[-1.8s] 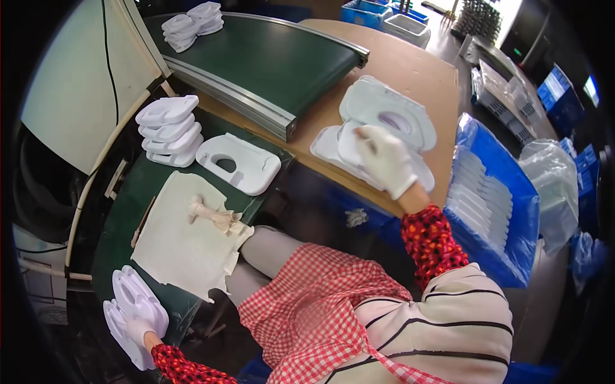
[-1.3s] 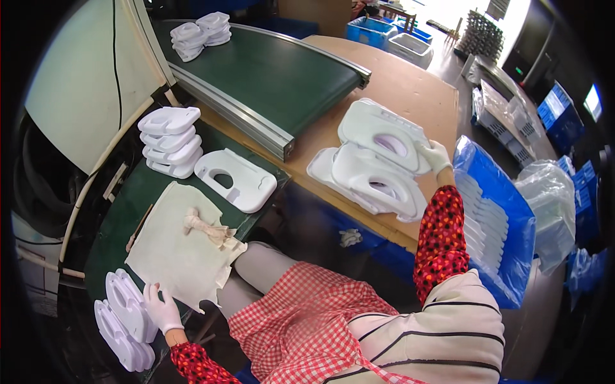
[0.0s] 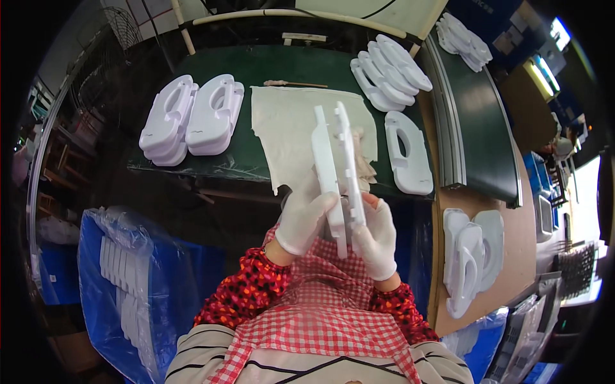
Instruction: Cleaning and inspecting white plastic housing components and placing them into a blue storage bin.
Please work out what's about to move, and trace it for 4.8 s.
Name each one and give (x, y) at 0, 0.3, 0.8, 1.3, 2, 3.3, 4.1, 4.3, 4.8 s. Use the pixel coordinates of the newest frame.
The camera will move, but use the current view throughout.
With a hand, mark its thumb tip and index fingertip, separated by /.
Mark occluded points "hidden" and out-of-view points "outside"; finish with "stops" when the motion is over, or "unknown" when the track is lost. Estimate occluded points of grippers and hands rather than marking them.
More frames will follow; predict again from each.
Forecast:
cloth-wrapped mallet: (362, 158) (362, 158) (362, 158) (362, 158) (362, 158) (326, 125) (323, 172) (336, 194) (415, 186)
white plastic housing: (339, 176) (337, 173) (344, 177) (336, 171) (353, 220) (290, 150) (294, 145) (293, 143) (305, 145)
left hand: (331, 197)/(334, 167) (334, 200)/(334, 162) (340, 203)/(339, 163) (343, 201)/(327, 173) (340, 248)/(342, 216) (282, 127)/(274, 126) (285, 125)/(273, 122) (284, 122)/(271, 121) (292, 124)/(310, 130)
right hand: (353, 224)/(362, 194) (356, 228)/(361, 194) (352, 235)/(359, 206) (325, 234)/(340, 210) (364, 173)/(362, 168) (331, 118)/(330, 132) (334, 181)/(328, 184) (337, 202)/(338, 201) (403, 190)/(385, 185)

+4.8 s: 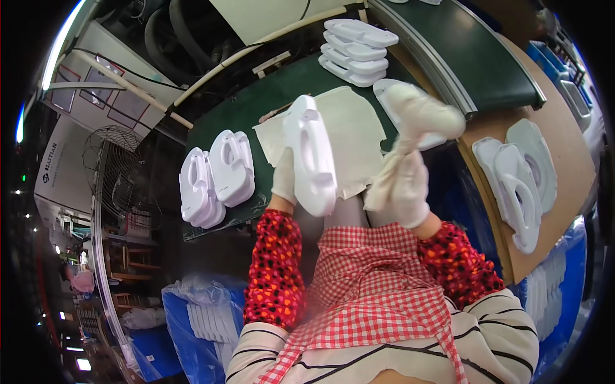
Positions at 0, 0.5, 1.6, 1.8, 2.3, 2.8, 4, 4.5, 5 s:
cloth-wrapped mallet: (408, 142) (357, 134) (337, 138) stops
white plastic housing: (310, 156) (315, 174) (408, 110) (406, 103) stops
white plastic housing: (533, 161) (533, 161) (533, 161) (533, 161) (524, 156) (544, 110) (330, 164) (335, 162) (335, 160)
left hand: (288, 146)/(307, 142) (291, 162)/(311, 156) (346, 147)/(354, 143) (388, 138)/(386, 135) (392, 142)/(389, 139) (392, 150)/(396, 149) (310, 184)/(315, 163) (317, 183)/(321, 160) (320, 182)/(324, 160)
right hand: (395, 153)/(378, 157) (368, 142)/(362, 153) (439, 123)/(434, 128) (441, 142)/(439, 139) (538, 170)/(548, 161) (554, 133)/(566, 131) (355, 224)/(348, 179) (359, 227)/(352, 180) (362, 232)/(352, 181)

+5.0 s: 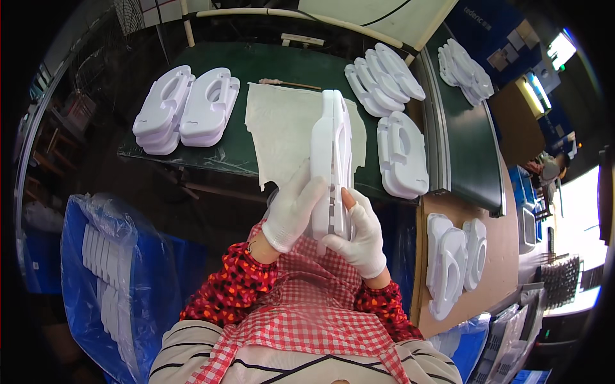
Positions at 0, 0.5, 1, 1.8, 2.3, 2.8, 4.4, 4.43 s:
cloth-wrapped mallet: (328, 143) (328, 143) (328, 143) (337, 117) (333, 111) (311, 165) (343, 139) (343, 139)
white plastic housing: (332, 163) (332, 168) (328, 221) (273, 139) (275, 139) (274, 134) (290, 166) (289, 167)
left hand: (322, 176)/(329, 157) (324, 184)/(327, 166) (316, 227)/(320, 210) (268, 118)/(250, 132) (271, 118)/(253, 133) (270, 116)/(253, 126) (291, 158)/(279, 137) (293, 161)/(281, 139)
right hand: (323, 240)/(341, 190) (315, 244)/(329, 195) (366, 171)/(365, 166) (339, 126)/(336, 116) (337, 128)/(337, 122) (313, 177)/(315, 174) (346, 154)/(350, 149) (345, 156)/(345, 149)

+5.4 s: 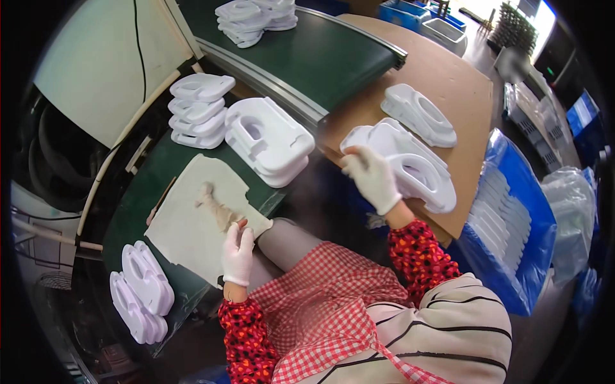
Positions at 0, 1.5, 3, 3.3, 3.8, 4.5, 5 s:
stack of white plastic housings: (200, 110) (162, 123) (328, 221) (420, 242) (488, 243) (476, 197) (479, 202)
left hand: (248, 229)/(247, 220) (161, 142)/(156, 140) (286, 242)/(285, 232) (356, 237)/(367, 224) (469, 245)/(479, 231) (484, 232)/(482, 229) (481, 201)/(482, 205)
right hand: (350, 157)/(348, 151) (178, 93)/(175, 92) (377, 216)/(364, 189) (477, 257)/(446, 231) (491, 261)/(494, 245) (493, 180)/(490, 181) (484, 176)/(484, 176)

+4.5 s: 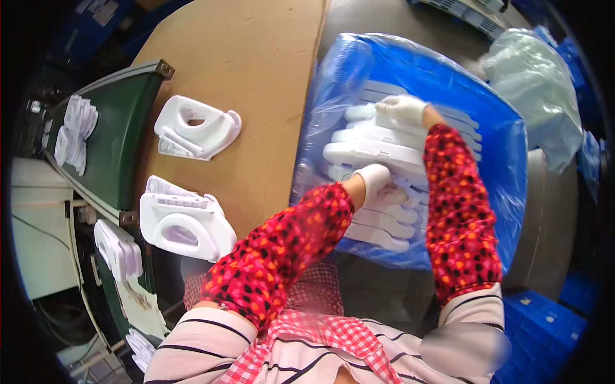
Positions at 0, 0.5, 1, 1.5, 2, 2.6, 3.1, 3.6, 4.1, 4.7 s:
white plastic housing: (119, 250) (119, 250) (119, 250) (119, 250) (135, 242) (244, 254) (465, 221) (468, 212) (478, 218) (478, 218)
white plastic housing: (110, 251) (110, 251) (110, 251) (110, 251) (121, 241) (214, 274) (461, 212) (441, 192) (465, 187) (494, 171)
white plastic housing: (131, 252) (131, 252) (131, 252) (131, 252) (145, 244) (258, 258) (471, 235) (478, 215) (496, 215) (496, 215)
stack of white plastic housings: (377, 144) (375, 155) (401, 146) stops
left hand: (403, 193)/(402, 186) (359, 167)/(368, 167) (327, 261)/(331, 243) (136, 269)/(138, 264) (131, 238)/(138, 229) (212, 248)/(222, 217) (422, 201)/(434, 195) (408, 194)/(418, 185) (435, 189)/(438, 179) (417, 210)/(416, 205)
right hand: (389, 111)/(392, 110) (369, 115)/(376, 110) (355, 148)/(358, 129) (181, 210)/(185, 195) (134, 232)/(137, 226) (268, 266)/(290, 198) (471, 222)/(483, 205) (459, 225)/(474, 219) (457, 207)/(458, 192) (484, 182)/(498, 182)

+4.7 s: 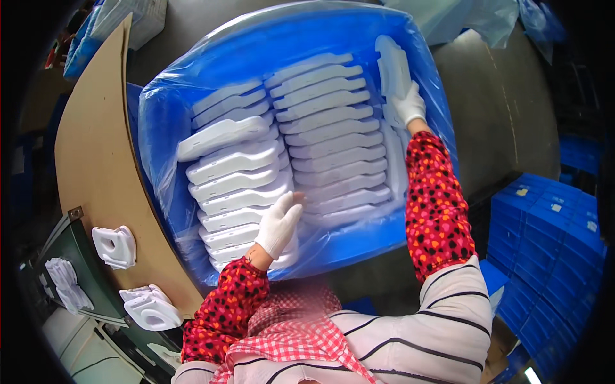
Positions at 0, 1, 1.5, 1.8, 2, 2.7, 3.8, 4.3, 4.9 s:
white plastic housing: (395, 79) (404, 117) (436, 58) (471, 70) (401, 80) (396, 89) hidden hidden hidden
left hand: (301, 207)/(302, 196) (296, 215)/(299, 204) (313, 176)/(316, 164) (316, 84)/(313, 73) (336, 111)/(339, 104) (397, 170)/(406, 164) (207, 320)/(189, 310) outside outside
right hand: (392, 95)/(413, 84) (410, 112)/(415, 95) (436, 76)/(462, 68) (461, 84)/(492, 79) (410, 109)/(430, 90) (398, 101)/(415, 89) (276, 105)/(282, 95) (156, 347)/(153, 344) (204, 363)/(203, 361)

